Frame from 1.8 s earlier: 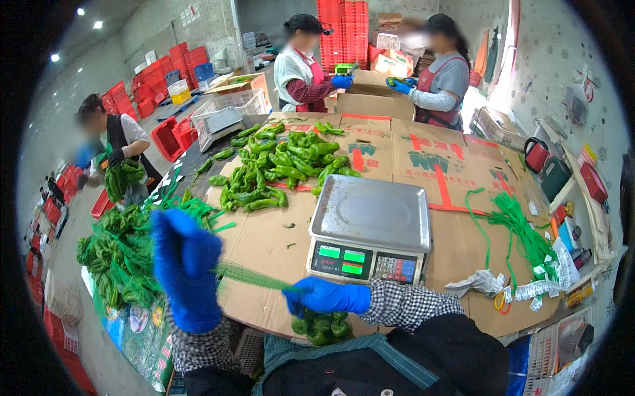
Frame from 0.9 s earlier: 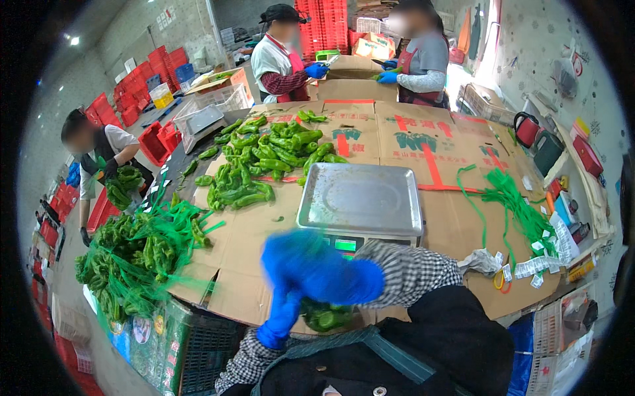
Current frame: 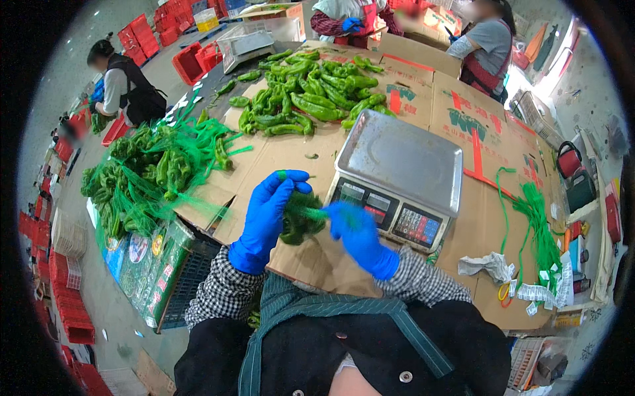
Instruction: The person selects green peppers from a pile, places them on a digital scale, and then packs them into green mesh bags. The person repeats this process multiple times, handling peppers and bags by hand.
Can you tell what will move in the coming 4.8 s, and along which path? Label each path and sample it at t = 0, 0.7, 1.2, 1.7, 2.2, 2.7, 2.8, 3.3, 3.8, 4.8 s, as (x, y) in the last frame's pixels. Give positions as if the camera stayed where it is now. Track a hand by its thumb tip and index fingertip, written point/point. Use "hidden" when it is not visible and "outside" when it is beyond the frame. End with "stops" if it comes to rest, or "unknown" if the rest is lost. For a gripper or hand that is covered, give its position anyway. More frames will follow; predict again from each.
green mesh bag of peppers: (301, 218) (330, 240) (318, 243) (297, 240) (328, 234) (367, 189) (374, 193) (385, 206) (389, 213) (333, 258)
left hand: (290, 182)/(303, 176) (340, 231)/(338, 213) (300, 214)/(301, 190) (348, 266)/(374, 240) (233, 204)/(190, 167) (306, 204)/(312, 180) (320, 211)/(316, 179) (354, 244)/(338, 191) (356, 250)/(345, 198) (344, 235)/(333, 197)
right hand: (329, 218)/(322, 215) (331, 206)/(329, 174) (327, 226)/(315, 217) (310, 247)/(303, 226) (351, 196)/(333, 206) (402, 173)/(382, 162) (397, 176)/(377, 163) (406, 196)/(373, 179) (418, 198)/(398, 194) (319, 226)/(322, 230)

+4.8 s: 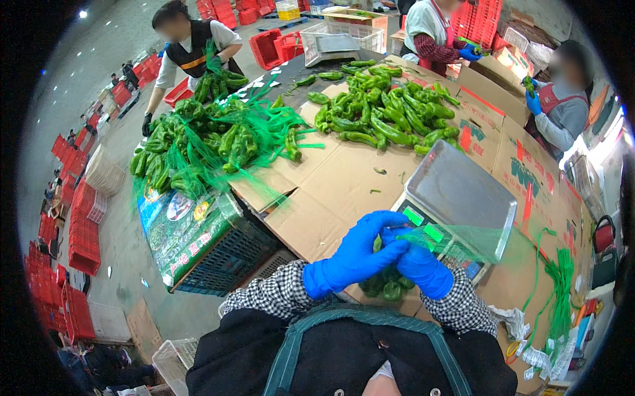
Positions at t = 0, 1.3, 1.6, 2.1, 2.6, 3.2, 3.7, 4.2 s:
green mesh bag of peppers: (387, 274) (151, 159) (169, 142) (169, 142) hidden hidden hidden hidden
long green pepper with twisted stem end: (393, 134) (393, 134) (393, 134) (393, 134) (393, 134) (423, 163) (415, 159) (412, 162)
left hand: (403, 256)/(402, 218) (163, 109)/(166, 105) (191, 135)/(189, 133) (149, 144)/(146, 131) (372, 147)/(376, 132) (399, 155)/(419, 137) (417, 175)/(417, 156) (415, 178)/(414, 161)
right hand: (379, 241)/(380, 246) (397, 248)/(392, 242) (389, 255)/(385, 249) (396, 252)/(392, 247) (409, 245)/(406, 240) (445, 180)/(450, 167) (437, 188)/(440, 171) (429, 196)/(434, 177)

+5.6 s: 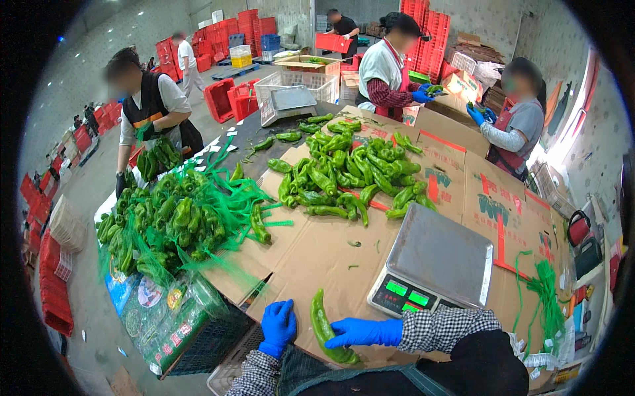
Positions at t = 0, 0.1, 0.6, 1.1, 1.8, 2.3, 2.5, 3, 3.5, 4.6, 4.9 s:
long green pepper with twisted stem end: (326, 334) (321, 333) (325, 310) (335, 282) (322, 242) (296, 136) stops
light green pepper with bent tip: hidden hidden hidden hidden hidden (319, 184) (319, 184) (315, 184) (412, 245) (449, 257) (446, 258)
left hand: (291, 313)/(290, 302) (293, 315)/(292, 304) (291, 313)/(289, 302) (344, 319)/(339, 300) (333, 266)/(330, 258) (293, 172)/(289, 169) (306, 206)/(306, 202) (317, 192)/(324, 177) (374, 228)/(385, 213) (411, 271)/(422, 250) (414, 273)/(419, 252)
right hand: (326, 343)/(323, 340) (320, 342)/(318, 340) (325, 305)/(319, 313) (336, 293)/(330, 286) (373, 293)/(367, 283) (384, 296)/(378, 290) (394, 298)/(389, 291) (401, 292)/(397, 283) (417, 259)/(408, 260) (442, 270)/(440, 259) (437, 276)/(436, 259)

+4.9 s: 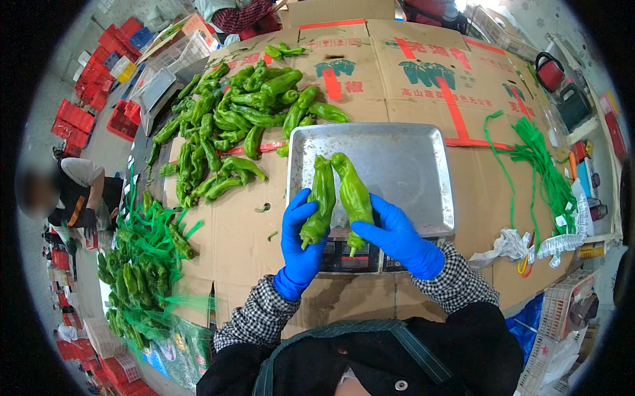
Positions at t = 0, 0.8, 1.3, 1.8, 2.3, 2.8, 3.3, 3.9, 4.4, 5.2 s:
light green pepper with bent tip: (354, 200) (357, 186) stops
wrinkled green pepper: (319, 202) (338, 197) (336, 203) stops
slender curved green pepper: hidden hidden (227, 156) (312, 189) stops
straight light green pepper: hidden hidden hidden hidden (281, 139) (374, 127) (380, 194) hidden hidden hidden
thick green pepper: hidden hidden hidden hidden hidden hidden (305, 82) (370, 205) (373, 193) (374, 196)
large green pepper: hidden hidden hidden hidden hidden hidden hidden (293, 115) (293, 115) (284, 131)
left hand: (327, 229)/(314, 207) (318, 220)/(324, 180) (240, 164)/(234, 157) (298, 172)/(290, 169) (268, 156)/(265, 147) (298, 116)/(296, 110) (299, 92)/(297, 86) (329, 184)/(325, 156) (271, 144)/(259, 133) (258, 157)/(264, 147)
right hand: (355, 226)/(350, 196) (369, 207)/(377, 179) (378, 205)/(380, 180) (376, 207)/(378, 182) (379, 210)/(377, 187) (367, 149)/(372, 118) (392, 197)/(395, 157) (376, 202)/(377, 168) (377, 197)/(382, 159) (376, 175)/(374, 132)

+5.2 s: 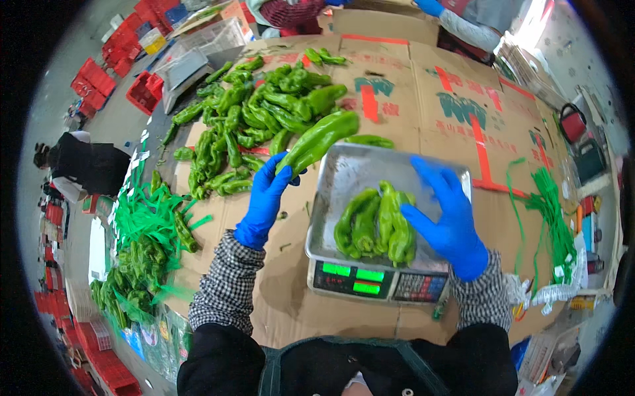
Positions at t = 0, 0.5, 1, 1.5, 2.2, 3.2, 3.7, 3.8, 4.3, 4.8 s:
large green pepper: (317, 143) (370, 198) (354, 217) (375, 223) (382, 215) stops
curved green pepper: (258, 169) (258, 169) (258, 169) (258, 169) (258, 169) (258, 165) (351, 211) (349, 209) (349, 209) (344, 214)
left hand: (288, 167)/(294, 156) (306, 200)/(335, 198) (346, 246)/(335, 207) (339, 240)/(347, 213) (347, 236)/(342, 207) (269, 177)/(258, 169) (338, 245)/(330, 221) (337, 245)/(329, 221) (337, 244)/(325, 217) (337, 252)/(328, 217)
right hand: (410, 209)/(417, 167) (401, 221)/(409, 179) (388, 244)/(404, 203) (399, 258)/(422, 217) (386, 260)/(383, 235) (446, 220)/(447, 206) (442, 232)/(443, 218) (441, 231)/(443, 217) (437, 233)/(437, 219) (433, 234)/(433, 221)

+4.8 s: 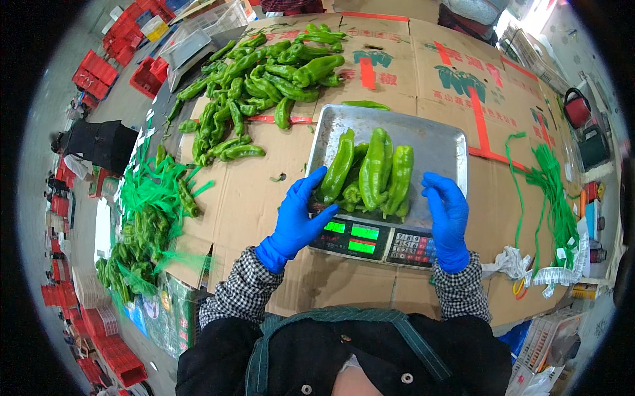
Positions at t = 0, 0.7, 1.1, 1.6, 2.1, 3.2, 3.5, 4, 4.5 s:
small green pepper: (242, 151) (242, 151) (242, 151) (248, 155) (307, 118) (350, 162) (350, 162) (350, 162) (258, 154)
left hand: (332, 208)/(323, 172) (335, 202)/(322, 175) (308, 189)/(304, 175) (242, 159)/(240, 150) (316, 123)/(305, 125) (281, 260)/(289, 252) (321, 288)/(327, 280) (326, 215)/(310, 193) (266, 172)/(250, 162)
right hand: (428, 192)/(427, 178) (426, 194)/(424, 180) (431, 194)/(430, 181) (445, 195)/(444, 181) (453, 203)/(453, 189) (438, 230)/(437, 219) (401, 264)/(400, 254) (409, 260)/(406, 251) (422, 246)/(416, 239)

